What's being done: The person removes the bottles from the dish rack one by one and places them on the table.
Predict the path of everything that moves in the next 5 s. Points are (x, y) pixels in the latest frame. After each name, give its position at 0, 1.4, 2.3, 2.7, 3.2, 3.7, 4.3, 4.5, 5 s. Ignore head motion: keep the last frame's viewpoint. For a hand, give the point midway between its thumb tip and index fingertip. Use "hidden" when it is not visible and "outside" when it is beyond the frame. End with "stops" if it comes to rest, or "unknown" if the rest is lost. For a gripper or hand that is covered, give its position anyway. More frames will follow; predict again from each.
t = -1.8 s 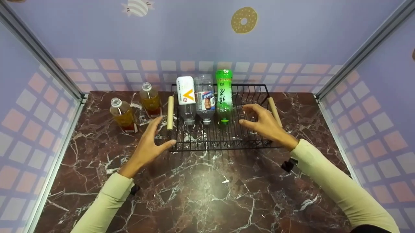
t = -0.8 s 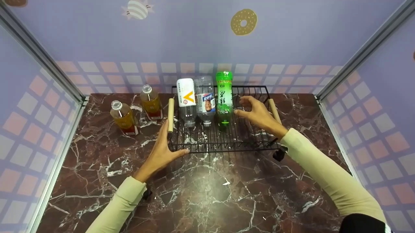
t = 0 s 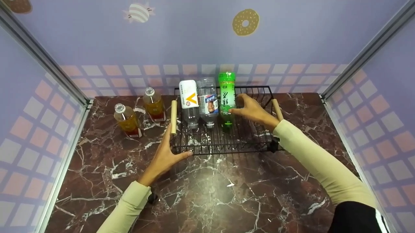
green tea bottle: (227, 98) (230, 95) (244, 99) (245, 104) (245, 107) (245, 110) (242, 115) (240, 117) (237, 123)
right hand: (231, 100) (230, 99) (244, 104) (245, 108) (248, 113) (249, 116) (247, 120) (247, 122) (245, 127)

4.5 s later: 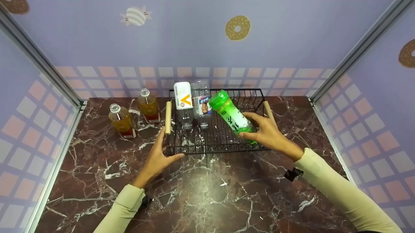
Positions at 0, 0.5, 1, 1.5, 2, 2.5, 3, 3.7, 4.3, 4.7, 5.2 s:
green tea bottle: (233, 116) (230, 122) (228, 126) (225, 131) (224, 135) (223, 138) (221, 144) (219, 153) stops
left hand: (172, 138) (172, 138) (172, 137) (171, 137) (172, 136) (181, 138) (192, 139) (204, 148) (211, 155) (214, 156) (215, 157)
right hand: (239, 122) (237, 127) (236, 130) (234, 133) (233, 135) (232, 138) (230, 143) (229, 150) stops

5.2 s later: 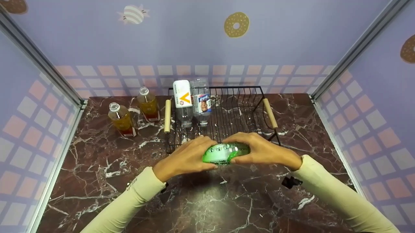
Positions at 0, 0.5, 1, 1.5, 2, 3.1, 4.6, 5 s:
green tea bottle: (218, 153) (215, 153) (202, 149) (186, 142) (167, 137) (124, 139) (115, 142) (114, 143)
left hand: (214, 154) (209, 155) (198, 151) (182, 145) (166, 138) (125, 138) (116, 139) (114, 141)
right hand: (225, 150) (226, 146) (228, 139) (229, 137) (229, 136) (230, 135) (238, 127) (237, 128)

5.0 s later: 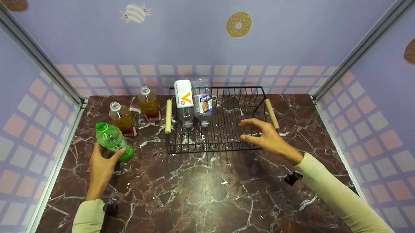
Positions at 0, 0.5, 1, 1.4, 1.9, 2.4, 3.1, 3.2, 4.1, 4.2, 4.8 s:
left hand: (114, 140) (121, 154) (144, 153) (153, 144) (160, 137) (167, 137) (172, 135) stops
right hand: (239, 128) (240, 128) (240, 128) (241, 127) (240, 126) (235, 123) (230, 115) (230, 113) (223, 110) (221, 109) (215, 106)

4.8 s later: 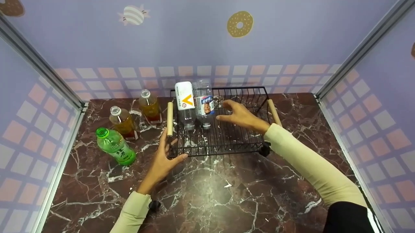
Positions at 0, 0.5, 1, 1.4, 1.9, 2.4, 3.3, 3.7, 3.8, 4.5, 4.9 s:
clear bottle with blue portrait label: (205, 105) (205, 105) (204, 104) (205, 104) (210, 100) (224, 104) (238, 112) (240, 115) (240, 116) (239, 121) (238, 123)
right hand: (217, 108) (208, 105) (205, 105) (206, 103) (211, 103) (224, 111) (238, 118) (240, 120) (241, 121) (242, 125) (243, 126)

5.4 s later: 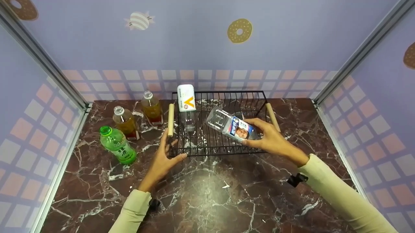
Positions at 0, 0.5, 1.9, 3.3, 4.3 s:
clear bottle with blue portrait label: (233, 127) (233, 131) (228, 141) (222, 149) (208, 146)
left hand: (174, 139) (174, 139) (200, 140) (218, 149) (204, 147)
right hand: (241, 130) (240, 133) (236, 138) (231, 146) (233, 136)

